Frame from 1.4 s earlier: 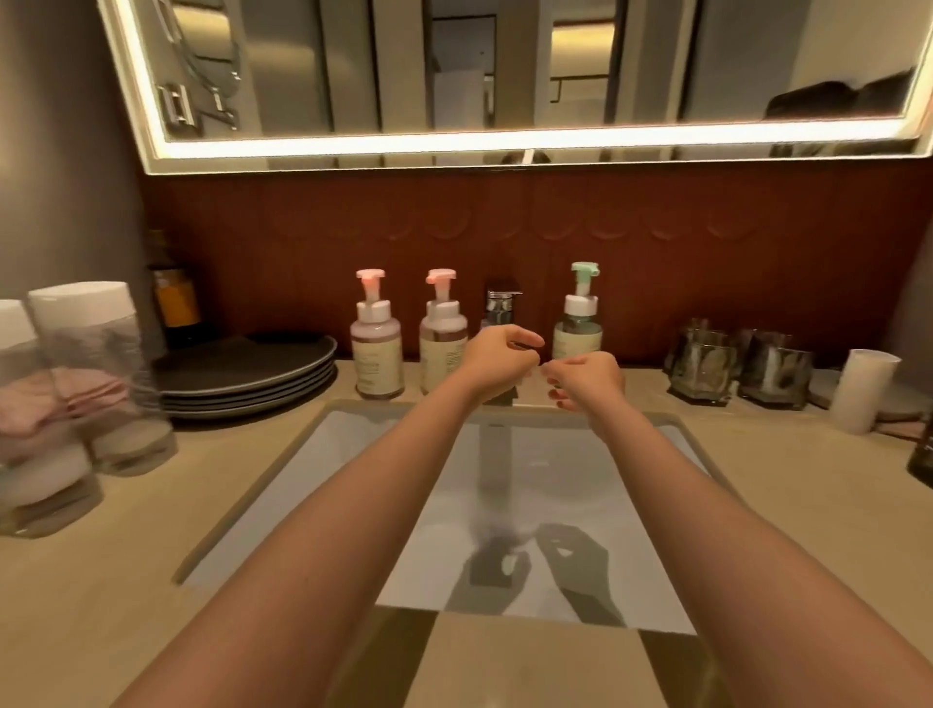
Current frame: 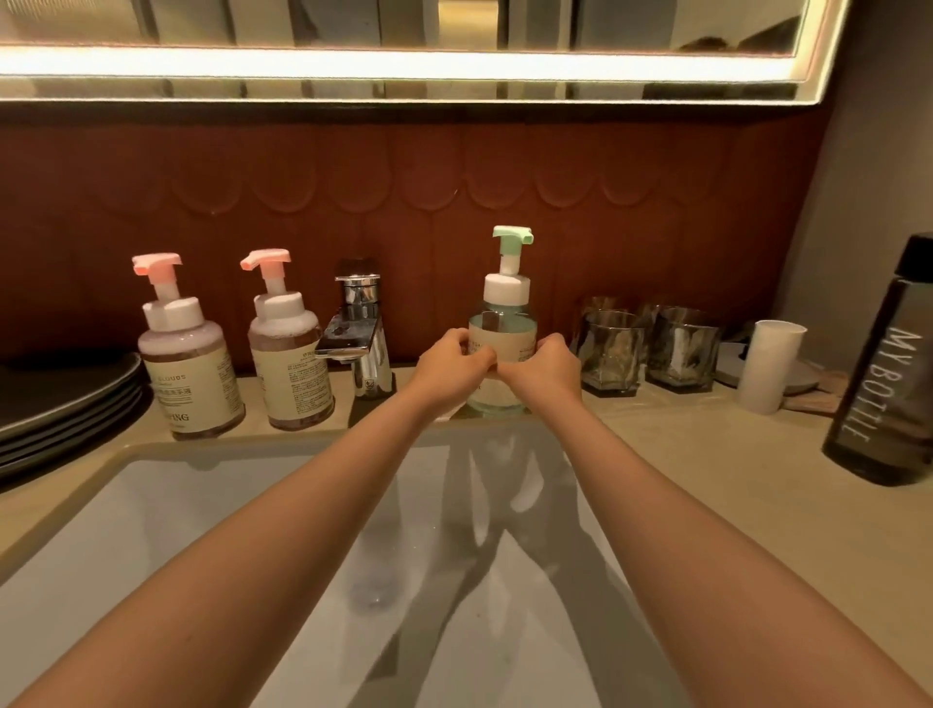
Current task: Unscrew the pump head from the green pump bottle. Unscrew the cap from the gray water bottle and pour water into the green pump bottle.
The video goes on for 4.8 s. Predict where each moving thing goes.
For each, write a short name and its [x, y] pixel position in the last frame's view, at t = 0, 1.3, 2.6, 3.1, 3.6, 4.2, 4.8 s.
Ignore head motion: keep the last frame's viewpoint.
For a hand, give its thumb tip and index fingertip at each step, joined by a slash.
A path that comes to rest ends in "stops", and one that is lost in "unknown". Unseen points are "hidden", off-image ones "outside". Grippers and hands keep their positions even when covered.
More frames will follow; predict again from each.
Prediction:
green pump bottle: [501, 355] outside outside outside hidden hidden hidden
green and white pump head: [509, 269] outside outside [724, 266] [712, 457] [757, 517] [727, 521]
left hand: [492, 345]/[482, 330] outside/[884, 436] outside [796, 248]/[728, 296] [788, 461]/[650, 429] [803, 475]/[661, 431] [892, 311]/[818, 298]
right hand: [477, 361]/[532, 342] outside outside outside [922, 560]/outside outside [928, 373]/outside

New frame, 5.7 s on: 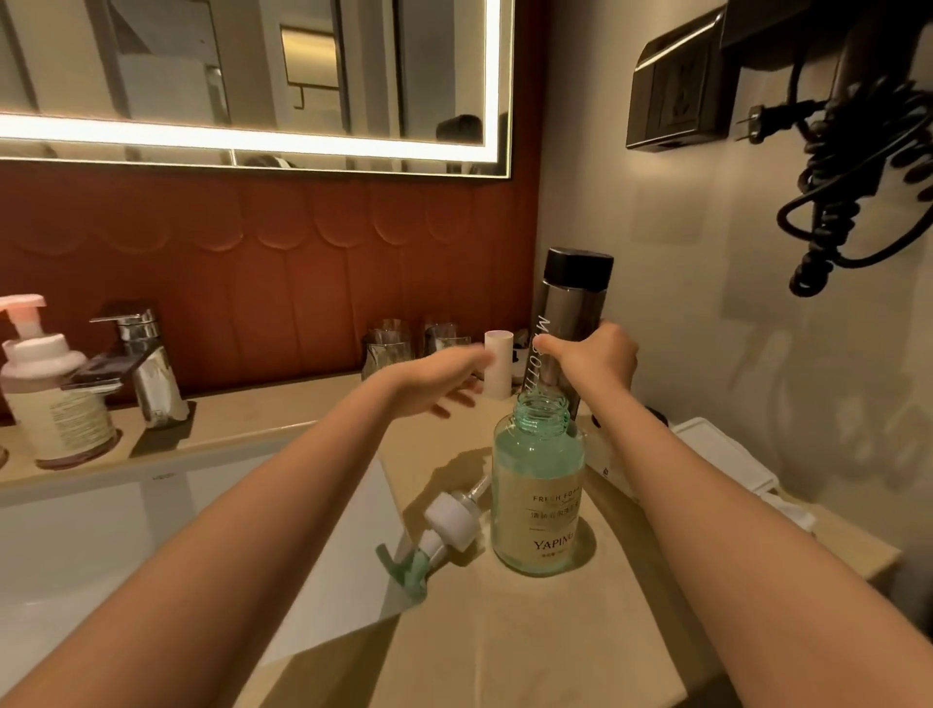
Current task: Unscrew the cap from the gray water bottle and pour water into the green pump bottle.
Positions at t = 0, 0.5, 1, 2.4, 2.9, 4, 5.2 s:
green and white pump head: [437, 537] [424, 510] [473, 475] hidden hidden hidden hidden
gray water bottle: [561, 355] [568, 350] [581, 374] [594, 469] [602, 487] [597, 483] [595, 478]
black bottle cap: [577, 269] [578, 257] [593, 284] [607, 341] [636, 356] [621, 351] [414, 642]
left hand: [501, 358]/[493, 364] [466, 502]/[461, 442] [500, 443]/[499, 397] [530, 416]/[430, 322] [654, 331]/[660, 305] [674, 309]/[609, 267] [453, 649]/[433, 511]
right hand: [537, 332]/[571, 336] [538, 333]/[582, 331] [552, 354]/[591, 354] [557, 440]/[619, 395] [569, 437]/[595, 392] [557, 423]/[600, 403] [553, 422]/[622, 390]

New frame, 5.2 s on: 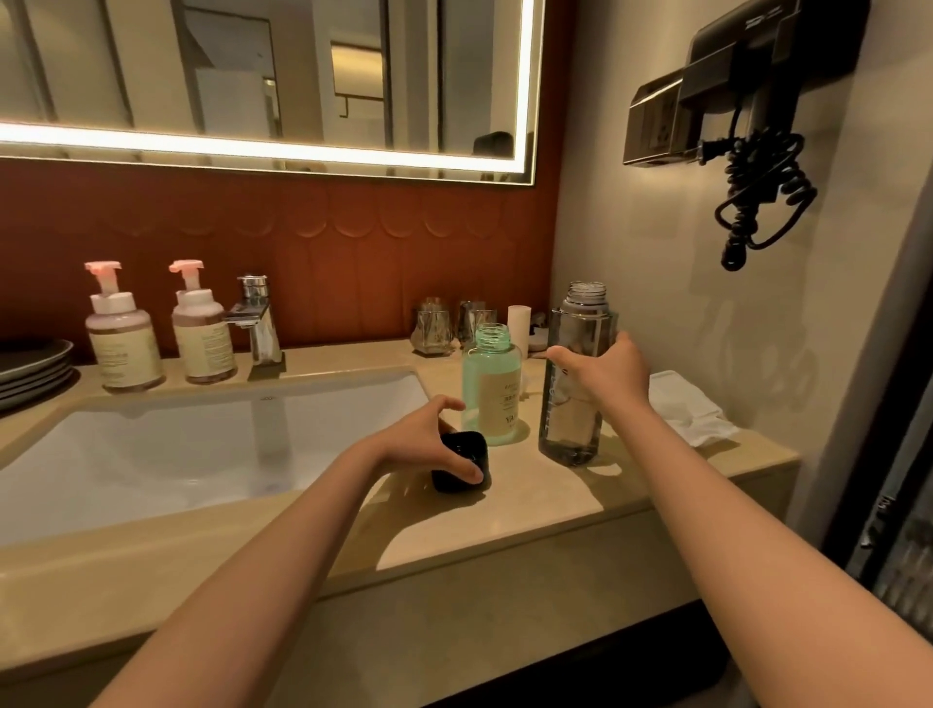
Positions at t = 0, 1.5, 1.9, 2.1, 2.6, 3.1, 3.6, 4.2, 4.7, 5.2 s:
gray water bottle: [576, 380] [590, 368] [583, 363] [586, 364] [587, 362] [588, 360] [587, 358] stops
left hand: [482, 472]/[469, 406] [526, 370]/[479, 331] stops
right hand: [551, 344]/[600, 331] [535, 378]/[557, 337] [545, 375]/[556, 344] [553, 368]/[559, 325] [557, 365]/[566, 308] [559, 362]/[566, 305] [551, 355]/[566, 299] stops

